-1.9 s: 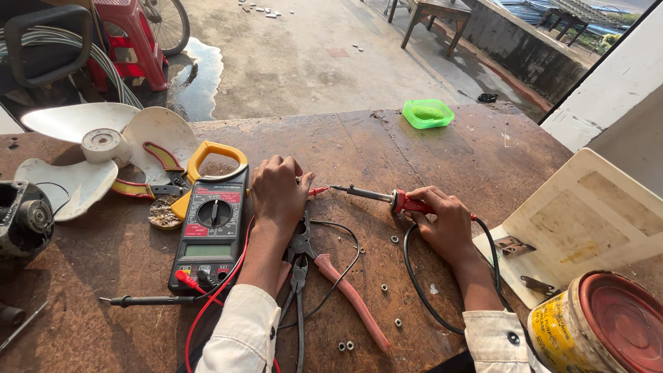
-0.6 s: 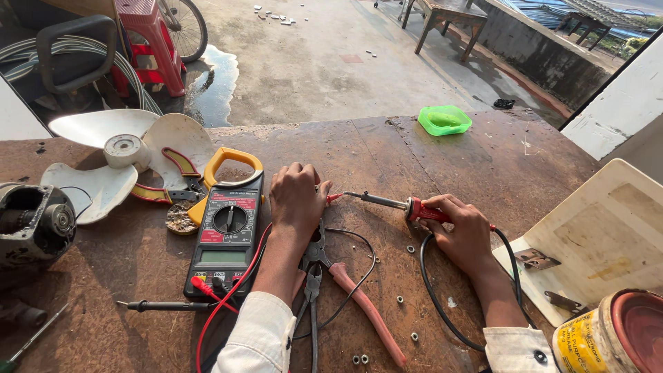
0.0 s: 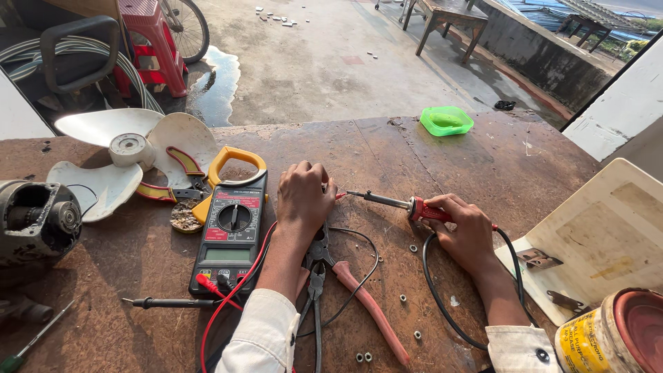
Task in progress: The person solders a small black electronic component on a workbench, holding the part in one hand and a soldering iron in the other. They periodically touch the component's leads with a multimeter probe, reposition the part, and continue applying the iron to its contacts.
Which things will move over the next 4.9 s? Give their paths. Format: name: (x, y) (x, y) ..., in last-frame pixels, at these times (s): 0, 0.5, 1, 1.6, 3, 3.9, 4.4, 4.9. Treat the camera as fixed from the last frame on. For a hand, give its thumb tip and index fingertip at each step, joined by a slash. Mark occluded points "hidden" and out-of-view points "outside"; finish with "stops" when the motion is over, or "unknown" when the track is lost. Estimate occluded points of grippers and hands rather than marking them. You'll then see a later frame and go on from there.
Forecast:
left hand: (333, 182)/(324, 182) (333, 183)/(331, 182) (331, 182)/(328, 181) (335, 200)/(329, 179) (333, 191)/(328, 181) (334, 189)/(330, 181) (336, 191)/(332, 183) (340, 192)/(335, 183)

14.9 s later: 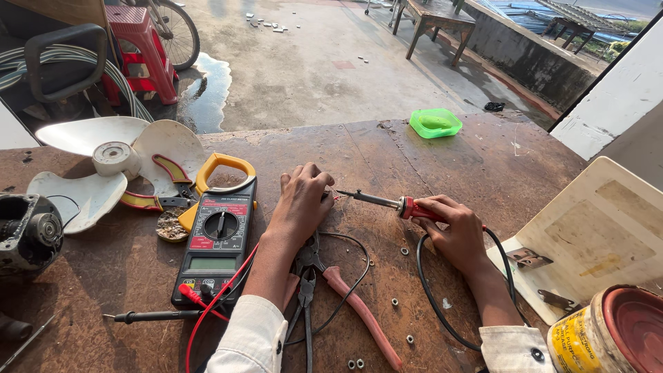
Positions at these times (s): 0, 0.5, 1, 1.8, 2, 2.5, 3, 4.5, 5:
left hand: (330, 198)/(332, 184) (322, 200)/(319, 180) (320, 197)/(312, 177) (322, 198)/(314, 175) stops

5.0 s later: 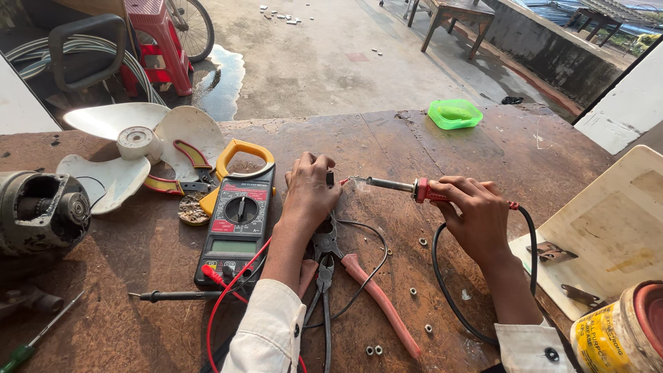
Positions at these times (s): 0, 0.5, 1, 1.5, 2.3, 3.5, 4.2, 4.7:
red-handled soldering iron: (422, 190) (420, 191) (420, 192) (420, 189) (430, 182) (459, 192) stops
red multimeter probe: (343, 182) (342, 183) (342, 183) (341, 182) (342, 183) hidden (331, 190) (329, 169)
small black electronic component: (330, 178) (329, 179) (328, 178) (328, 178) (327, 179) (350, 170) (368, 207) (393, 154)
left hand: (340, 187)/(332, 164) (338, 189)/(330, 164) (342, 187)/(331, 165) (337, 189)/(330, 165) (337, 187)/(329, 165) (337, 147)/(355, 148) (332, 199)/(314, 180) (331, 175)/(321, 170)
right hand: (434, 201)/(433, 187) (432, 202)/(430, 188) (431, 203)/(429, 188) (431, 201)/(429, 185) (439, 197)/(441, 181) (348, 180)/(358, 157) (372, 222)/(372, 197) (393, 160)/(394, 157)

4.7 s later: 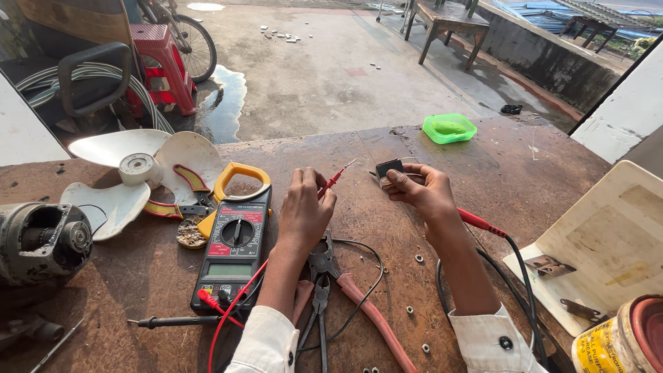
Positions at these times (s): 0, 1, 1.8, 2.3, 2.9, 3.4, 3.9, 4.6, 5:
red multimeter probe: (327, 185) (338, 193) stops
small black electronic component: (390, 169) (381, 166) (379, 169) stops
left hand: (329, 191)/(320, 187) (340, 202)/(329, 189) stops

